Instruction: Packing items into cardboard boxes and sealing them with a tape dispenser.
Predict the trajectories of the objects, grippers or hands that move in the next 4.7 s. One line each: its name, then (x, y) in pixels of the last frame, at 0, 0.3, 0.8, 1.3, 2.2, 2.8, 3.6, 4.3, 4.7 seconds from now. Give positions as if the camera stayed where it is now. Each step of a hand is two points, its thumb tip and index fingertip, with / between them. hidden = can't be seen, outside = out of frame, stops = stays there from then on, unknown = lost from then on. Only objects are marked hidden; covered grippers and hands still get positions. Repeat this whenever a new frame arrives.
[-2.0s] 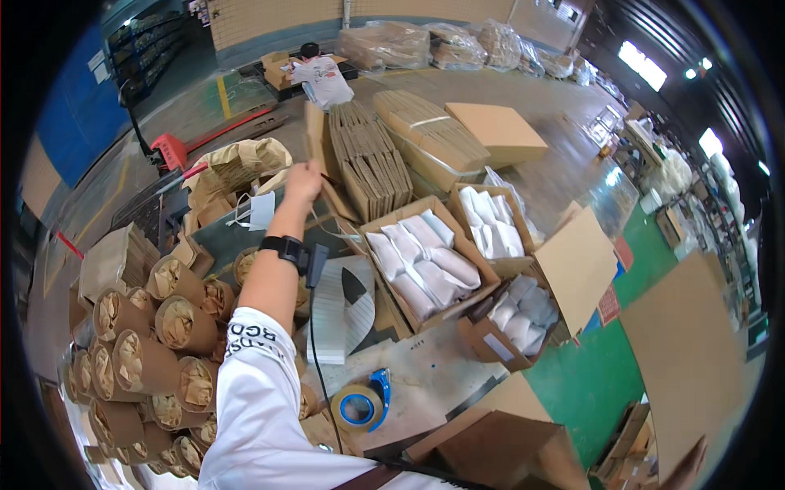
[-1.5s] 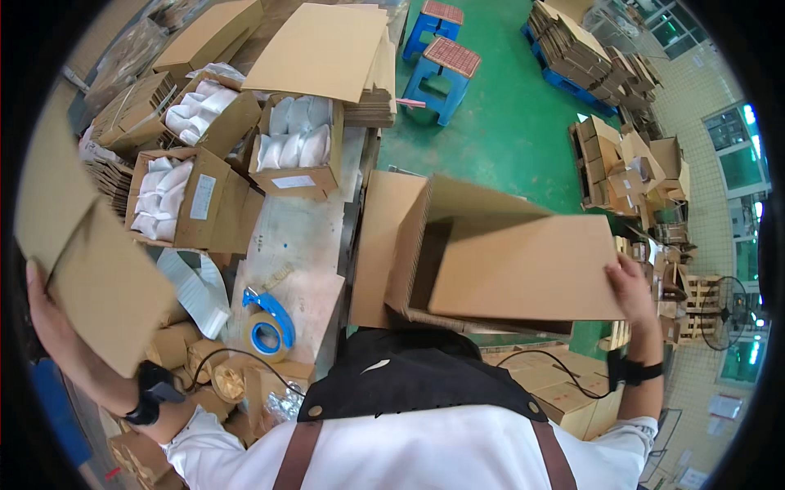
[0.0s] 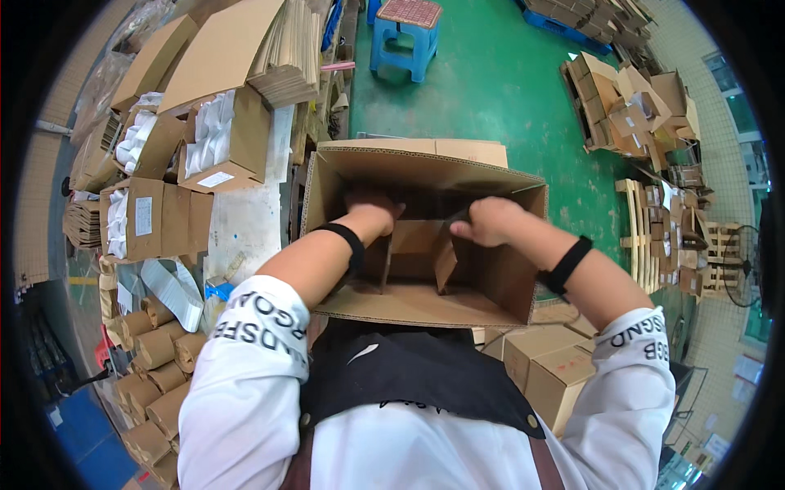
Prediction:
slotted cardboard divider: (417, 251) (420, 253) (413, 254) (411, 255) (418, 260) (425, 250) (406, 268) stops
left hand: (396, 207)/(383, 202) (386, 233)/(383, 225) (385, 246)/(381, 235) (388, 257)/(378, 213) (403, 261)/(397, 241) (405, 251)/(405, 231) (155, 470)/(146, 423) (236, 448)/(242, 443) (192, 479)/outside
right hand: (453, 225)/(477, 225) (428, 233)/(432, 213) (429, 241)/(432, 234) (429, 242)/(431, 239) (429, 254)/(436, 239) (440, 240)/(447, 208) (543, 315)/(520, 267) (174, 441)/(139, 414) (167, 442)/(133, 443)

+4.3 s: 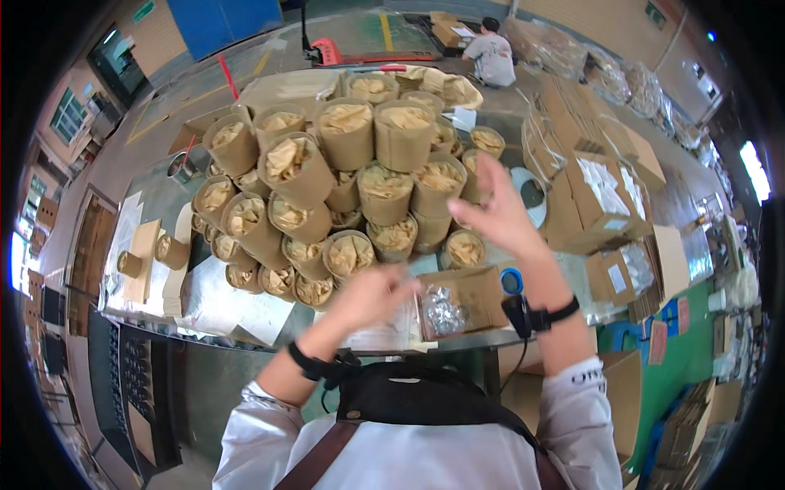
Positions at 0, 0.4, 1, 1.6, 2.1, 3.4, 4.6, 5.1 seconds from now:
brown paper-wrapped cylinder: (346, 132) (346, 132) (342, 128) (511, 132) (631, 394) (576, 371) stops
brown paper-wrapped cylinder: (404, 134) (402, 132) (388, 157) (486, 228) (616, 431) hidden hidden hidden
brown paper-wrapped cylinder: (281, 129) (281, 129) (281, 127) (320, 128) (363, 131) (618, 416) (603, 406) (603, 406)
brown paper-wrapped cylinder: (298, 169) (291, 174) (285, 166) (254, 172) (336, 231) (601, 423) (569, 406) (569, 407)
left hand: (416, 287)/(399, 286) (322, 176)/(288, 126) (305, 150)/(281, 124) (243, 161)/(230, 133) (257, 261)/(252, 201) (602, 430)/(603, 414) (564, 413)/(570, 398) (565, 410)/(574, 393)
right hand: (454, 204)/(478, 154) (389, 158)/(378, 91) (381, 181)/(370, 122) (461, 256)/(520, 174) (614, 422)/(632, 408) (528, 428)/(524, 421) unknown

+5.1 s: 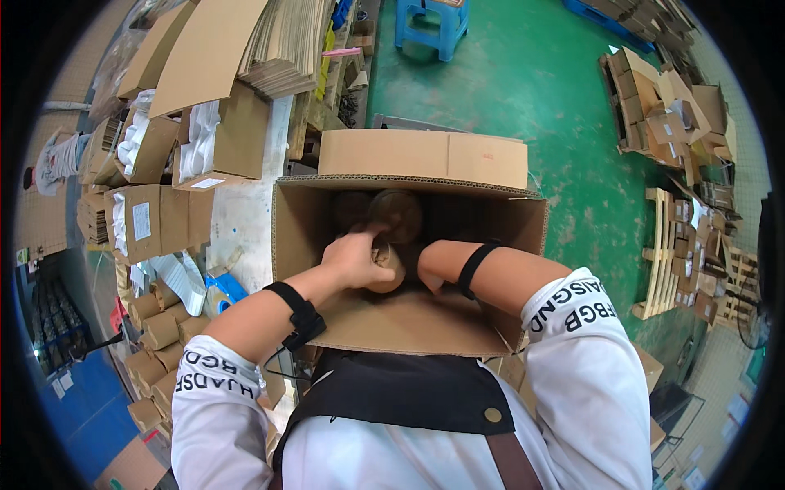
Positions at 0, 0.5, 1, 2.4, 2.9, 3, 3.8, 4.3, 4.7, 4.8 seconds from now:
brown paper-wrapped cylinder: (381, 267) (402, 269) (395, 274) stops
brown paper-wrapped cylinder: (219, 348) (219, 348) (219, 348) (219, 348) (219, 348) (219, 348) (219, 348) (195, 342) (271, 384) (388, 283)
brown paper-wrapped cylinder: hidden hidden hidden hidden hidden hidden (191, 405) (186, 390) (174, 393) (150, 404)
left hand: (386, 270)/(379, 230) (421, 288)/(387, 240) (374, 297)/(378, 284) (346, 314)/(345, 303) (348, 313)/(347, 302) (344, 313)/(344, 302) (167, 385)/(147, 395) (188, 384)/(157, 376) (175, 401)/(147, 388) (160, 414)/(129, 403)
right hand: (442, 285)/(441, 276) (445, 279)/(446, 266) (430, 259)/(411, 250) (414, 238)/(411, 227) (417, 237)/(413, 227) (414, 233)/(414, 220) (227, 408)/(209, 379) (204, 353)/(176, 317) (263, 463)/(229, 299) (413, 329)/(361, 250)

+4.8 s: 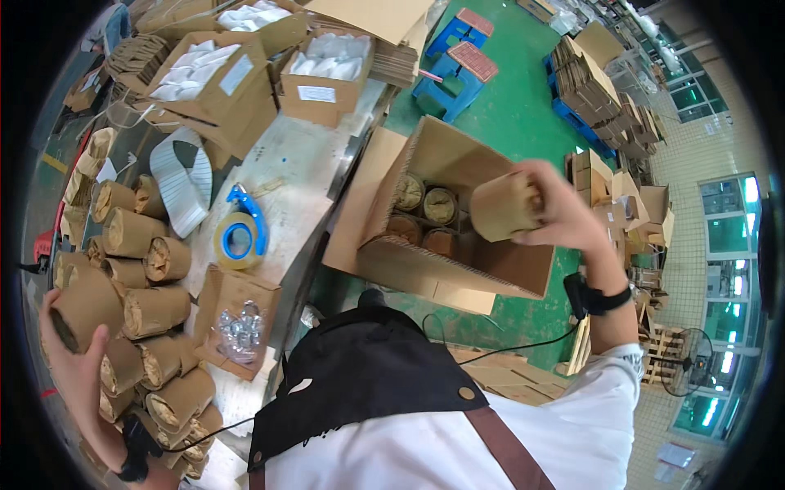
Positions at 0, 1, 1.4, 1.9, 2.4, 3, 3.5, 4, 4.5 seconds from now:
brown paper-wrapped cylinder: (508, 206) (483, 221) (477, 224) (451, 227) (453, 231) (473, 223) stops
brown paper-wrapped cylinder: (87, 311) (496, 224) (472, 265) stops
blue tape dispenser: (240, 234) (240, 234) (240, 234) (240, 234) (240, 234) (240, 234) (240, 234) (237, 236) (201, 266)
shallow box of shiny metal parts: (237, 323) hidden hidden hidden hidden hidden (226, 330) (207, 334) (204, 336)
left hand: (98, 331)/(58, 291) (506, 234)/(492, 197) (470, 271)/(473, 248) (449, 245)/(460, 233) (450, 264)/(453, 245) (311, 179)/(309, 192) (287, 298)/(263, 279) (267, 265)/(240, 242) (245, 236)/(216, 224)
right hand: (522, 238)/(510, 173) (595, 175)/(594, 156) (575, 292)/(579, 283) (549, 276)/(549, 269) (552, 286)/(553, 278) (573, 241)/(566, 224) (501, 281)/(485, 264) (481, 201)/(456, 169) (344, 99)/(349, 89)

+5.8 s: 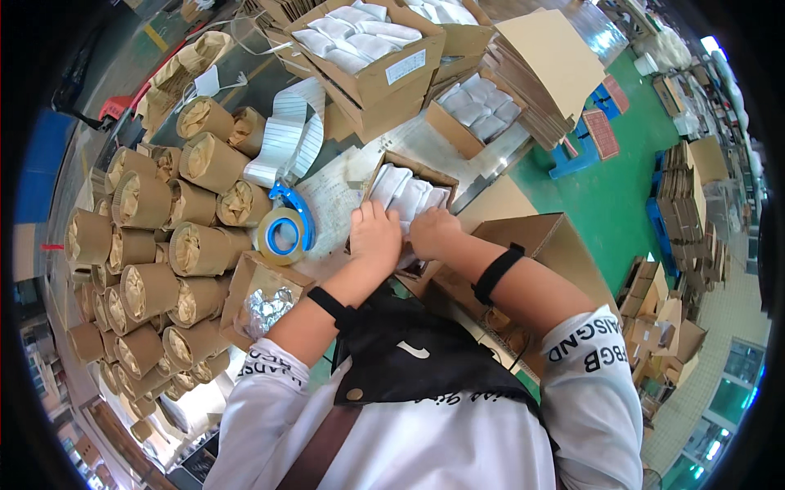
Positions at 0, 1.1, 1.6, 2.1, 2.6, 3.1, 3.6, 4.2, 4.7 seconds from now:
bunch of white packets: hidden (454, 238) (504, 288) (569, 314) (570, 304) hidden hidden hidden hidden
white packet: hidden (620, 360) (561, 294) (564, 299) (567, 303) (569, 308) (569, 308) (569, 308) hidden
white packet: hidden hidden hidden hidden (577, 339) (549, 329) (526, 337) hidden hidden
left hand: (395, 233)/(390, 214) (468, 264)/(464, 194) (509, 326)/(510, 323) (582, 303)/(588, 307) (579, 304)/(584, 306) (485, 337)/(482, 338) (499, 348)/(495, 349) (515, 347)/(511, 348) (507, 336)/(502, 337)
right hand: (416, 241)/(421, 234) (622, 373)/(633, 338) (561, 306)/(557, 305) (583, 304)/(570, 308) (587, 332)/(580, 328) (554, 334)/(558, 333) (533, 329)/(535, 329) (539, 331)/(538, 324) (556, 317)/(561, 317)

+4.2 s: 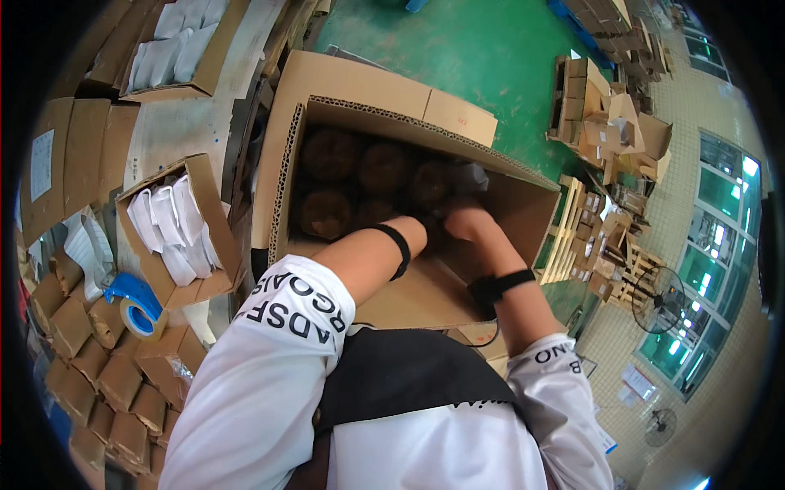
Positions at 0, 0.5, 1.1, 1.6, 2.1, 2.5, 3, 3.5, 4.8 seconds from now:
bunch of white packets: hidden hidden hidden (449, 216) (442, 167) (404, 155) hidden hidden (438, 185)
bunch of white packets: hidden hidden hidden hidden hidden hidden (142, 235) (158, 204) (380, 258)
white packet: hidden hidden hidden hidden hidden hidden (175, 219) (168, 201) (501, 218)
left hand: (423, 252)/(423, 250) (411, 239)/(408, 238) (397, 231)/(401, 229) (462, 208)/(464, 190) (428, 217)/(426, 210) (427, 213)/(427, 202) (444, 302)/(426, 286) (184, 204)/(149, 179) (362, 266)/(364, 241)
right hand: (450, 213)/(447, 200) (466, 184)/(474, 179) (447, 184)/(454, 186) (444, 169)/(431, 175) (441, 180)/(453, 157) (423, 172)/(420, 157) (423, 182)/(415, 169) (197, 202)/(194, 186) (502, 225)/(501, 190)

